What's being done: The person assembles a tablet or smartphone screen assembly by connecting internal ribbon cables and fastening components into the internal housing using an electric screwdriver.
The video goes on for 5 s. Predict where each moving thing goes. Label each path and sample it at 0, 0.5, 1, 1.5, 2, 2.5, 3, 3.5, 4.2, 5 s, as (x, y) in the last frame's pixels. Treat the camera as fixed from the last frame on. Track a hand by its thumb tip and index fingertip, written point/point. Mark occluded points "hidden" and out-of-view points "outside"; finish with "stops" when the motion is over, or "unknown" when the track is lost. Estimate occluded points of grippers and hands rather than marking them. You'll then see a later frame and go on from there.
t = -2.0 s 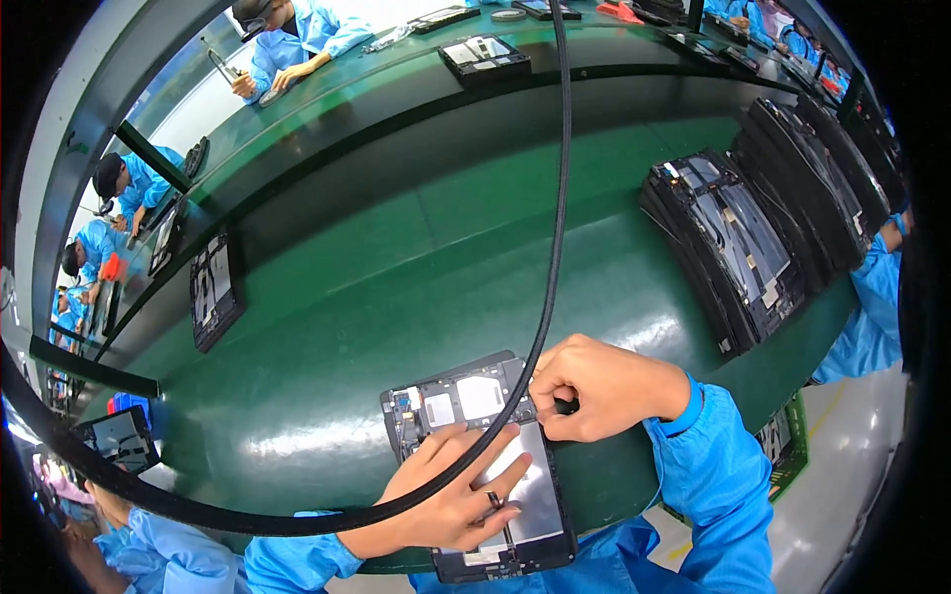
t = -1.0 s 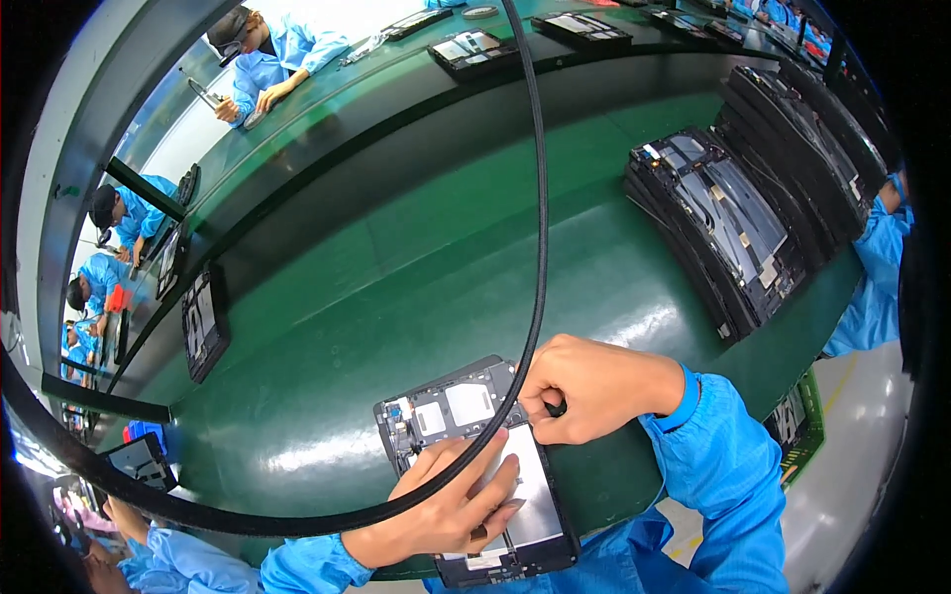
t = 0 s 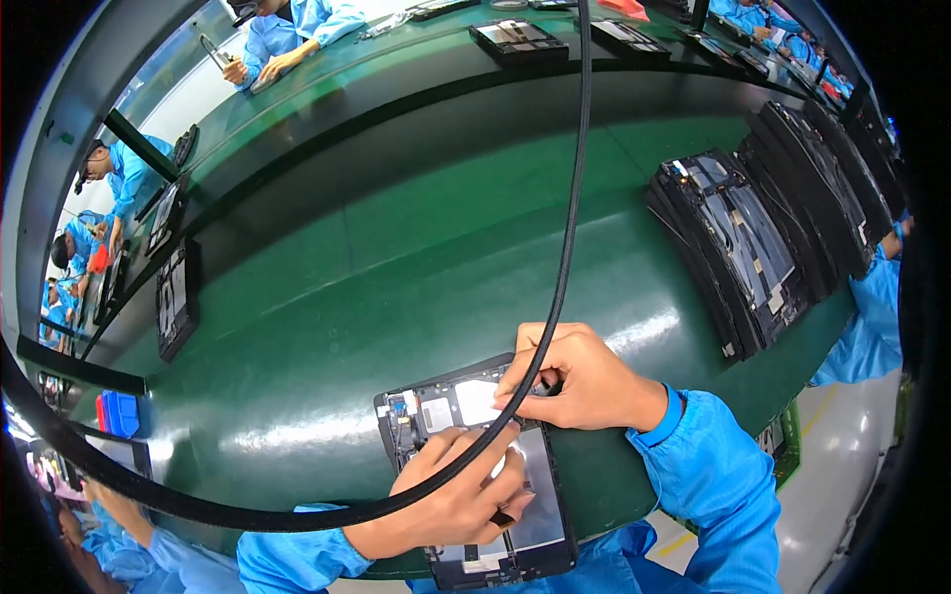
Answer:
open black tablet assembly: (477, 469) (480, 471) (478, 471) (489, 477) (457, 490) stops
left hand: (512, 494)/(512, 458) (514, 481)/(514, 452) (517, 484)/(504, 461) (451, 449)/(441, 416) (374, 460)/(377, 456) (384, 478)/(388, 473) (382, 478)/(386, 474) (382, 487)/(388, 479) (401, 538)/(402, 536) (407, 553)/(420, 540)
right hand: (502, 404)/(502, 397) (507, 405)/(498, 379) (545, 429)/(501, 361) (534, 426)/(501, 354) (470, 491)/(434, 488) (440, 510)/(423, 501) (440, 505)/(403, 502) (435, 514)/(413, 504) (439, 518)/(432, 505) (425, 480)/(421, 472)

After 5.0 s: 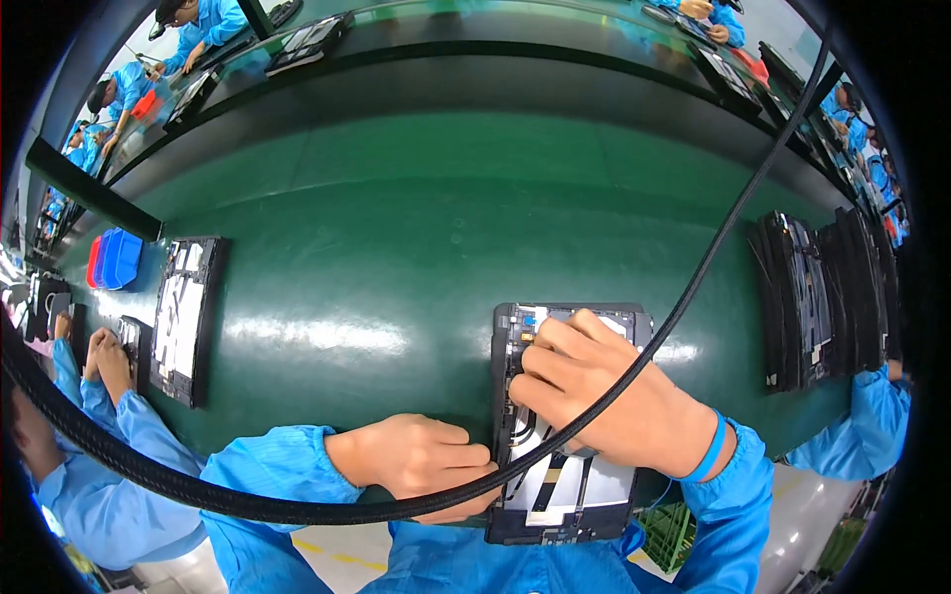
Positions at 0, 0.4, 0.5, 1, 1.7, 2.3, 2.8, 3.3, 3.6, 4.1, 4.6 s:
open black tablet assembly: (568, 423) (578, 426) (579, 429) (586, 428) (596, 431) (599, 428) (589, 420) (590, 417) (582, 417) (577, 421) (573, 428)
left hand: (473, 490)/(497, 477) (475, 473)/(486, 463) (466, 461)/(494, 453) (474, 449)/(496, 435) (478, 431)/(487, 421) (463, 409)/(491, 393) (471, 413)/(491, 398) (470, 399)/(491, 380) (472, 400)/(501, 378) (469, 400)/(506, 372) (469, 389)/(501, 371)
right hand: (540, 407)/(544, 397) (551, 400)/(550, 386) (556, 396)/(548, 383) (554, 392)/(544, 380) (534, 363)/(532, 357) (537, 363)/(537, 358) (518, 364)/(519, 355) (519, 365)/(514, 352) (525, 364)/(509, 345) (524, 366)/(505, 342) (523, 362)/(502, 337)

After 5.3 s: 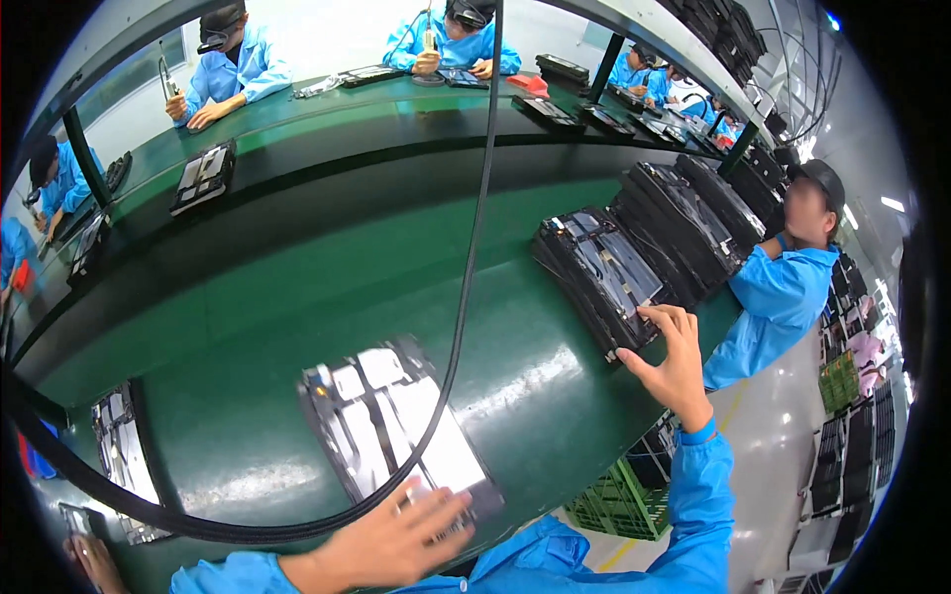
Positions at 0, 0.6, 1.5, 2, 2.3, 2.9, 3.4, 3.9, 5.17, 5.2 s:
open black tablet assembly: (398, 438) (244, 285) (193, 299) stops
open black tablet assembly: (606, 272) (611, 255) (434, 456) (444, 462) (445, 465) (443, 471) (441, 471) (440, 468) (432, 470) (431, 470)
left hand: (433, 552)/(467, 528) (294, 355)/(301, 338) (343, 412)/(345, 379) (359, 454)/(364, 385) (365, 462)/(365, 388) (372, 467)/(367, 393) (364, 464)/(366, 390) (350, 463)/(357, 447) (444, 504)/(465, 467) (449, 504)/(469, 466)
right hand: (625, 354)/(643, 314) (649, 318)/(645, 277) (442, 536)/(424, 510) (388, 412)/(393, 401) (390, 403)/(397, 391) (394, 420)/(398, 406) (416, 439)/(421, 429) (419, 445)/(424, 435) (462, 410)/(468, 404) (462, 409)/(468, 404)

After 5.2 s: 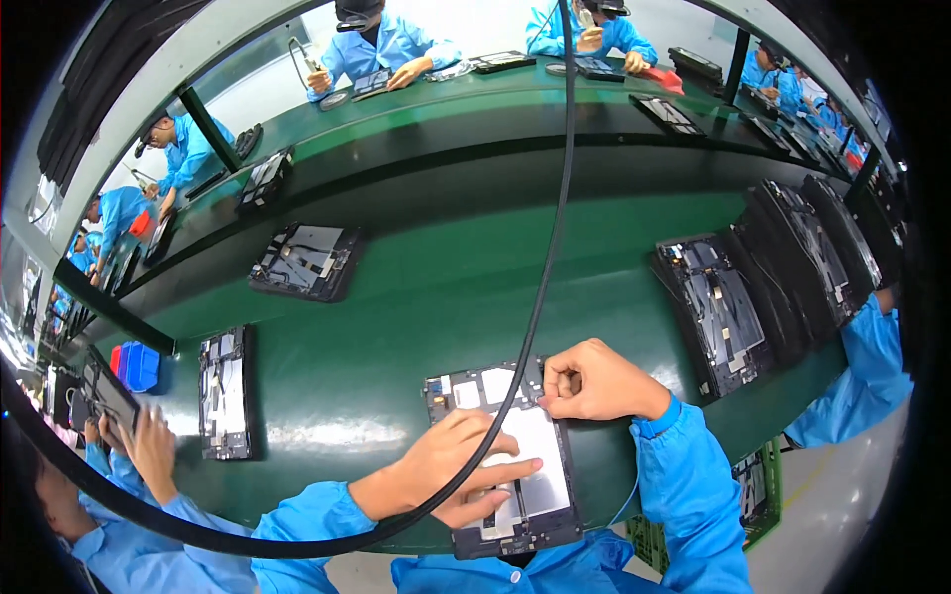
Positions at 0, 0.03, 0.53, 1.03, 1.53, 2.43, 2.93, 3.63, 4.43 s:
left hand: (499, 492)/(530, 463) (503, 494)/(534, 464) (518, 463)/(530, 432) (528, 470)/(530, 443) (520, 464)/(522, 439) (533, 455)/(520, 442) (531, 455)/(511, 447) (520, 449)/(501, 435) (459, 519)/(448, 509)
right hand: (548, 407)/(556, 403) (548, 407)/(556, 403) (552, 409)/(557, 405) (546, 406)/(552, 401) (524, 391)/(524, 382) (511, 392)/(509, 368) (543, 415)/(522, 331) (546, 410)/(525, 340) (495, 470)/(477, 460)

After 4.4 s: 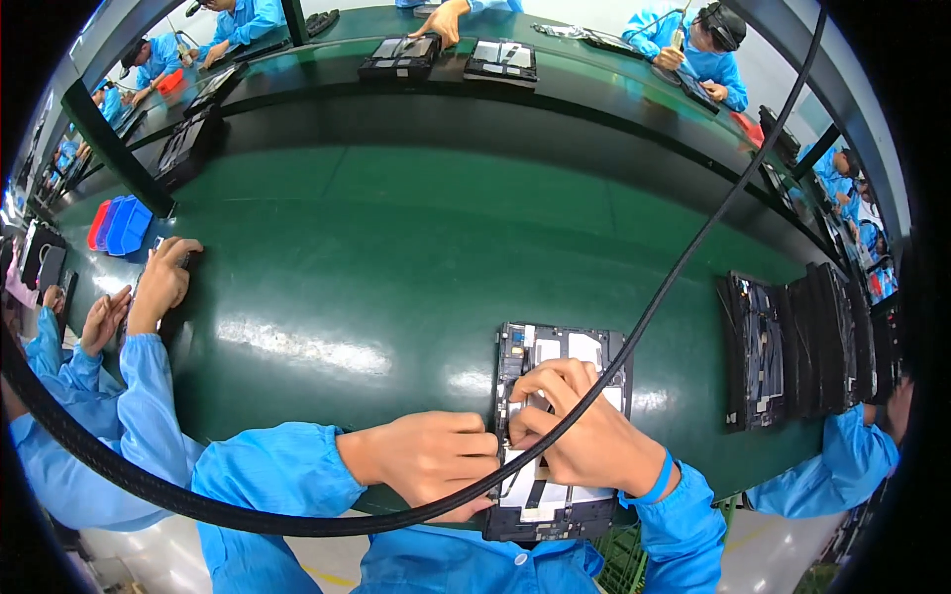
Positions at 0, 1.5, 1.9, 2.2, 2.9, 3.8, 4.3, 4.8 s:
open black tablet assembly: (559, 432) (570, 429) (569, 427) (570, 424) (571, 421) (572, 408) (567, 417) (581, 436)
left hand: (485, 492)/(477, 479) (487, 462)/(485, 441) (489, 459)/(484, 444) (480, 455)/(481, 443) (490, 427)/(491, 405) (483, 426)/(500, 391) (481, 418)/(496, 390) (499, 556)/(536, 527)
right hand: (533, 444)/(522, 429) (541, 421)/(528, 402) (534, 414)/(519, 392) (529, 407)/(523, 392) (517, 398)/(507, 389) (520, 386)/(525, 376) (513, 386)/(517, 370) (529, 372)/(545, 310)

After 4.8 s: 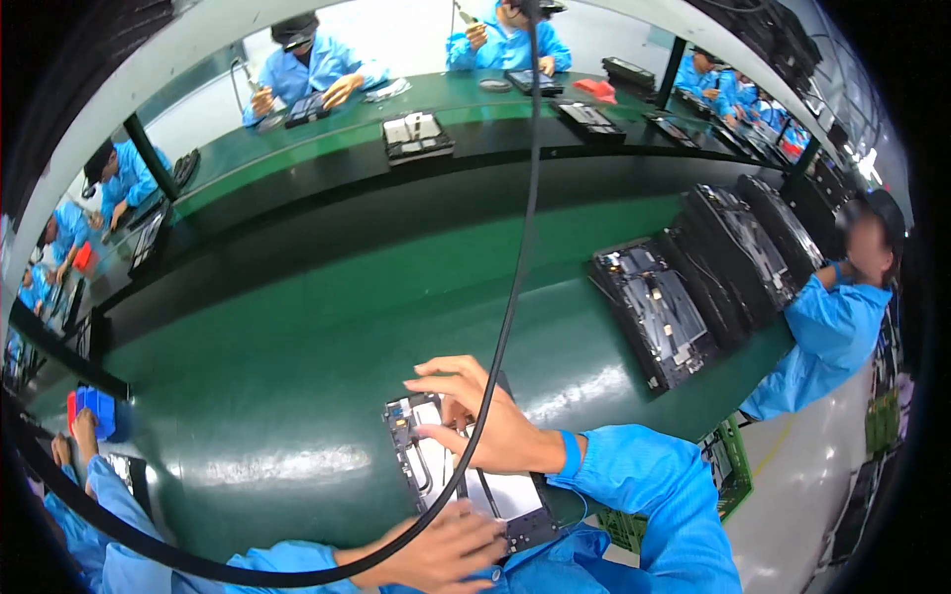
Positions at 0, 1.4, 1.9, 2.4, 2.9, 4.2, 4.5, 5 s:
open black tablet assembly: (473, 472) (254, 299) stops
open black tablet assembly: (655, 309) (478, 483) (469, 495) (476, 492) (482, 487) (492, 480) stops
left hand: (488, 579)/(506, 547) (418, 439)/(423, 407) (399, 478)/(398, 407) (402, 489)/(413, 416) (403, 488)/(420, 417) (417, 480)/(442, 413) (420, 478)/(434, 426) (436, 488)/(437, 468)
right hand: (425, 435)/(409, 387) (492, 557)/(451, 548) (432, 450)/(415, 445) (433, 443)/(429, 433) (457, 443)/(447, 440) (473, 475)/(464, 451) (479, 467)/(463, 446) (484, 458)/(464, 439)

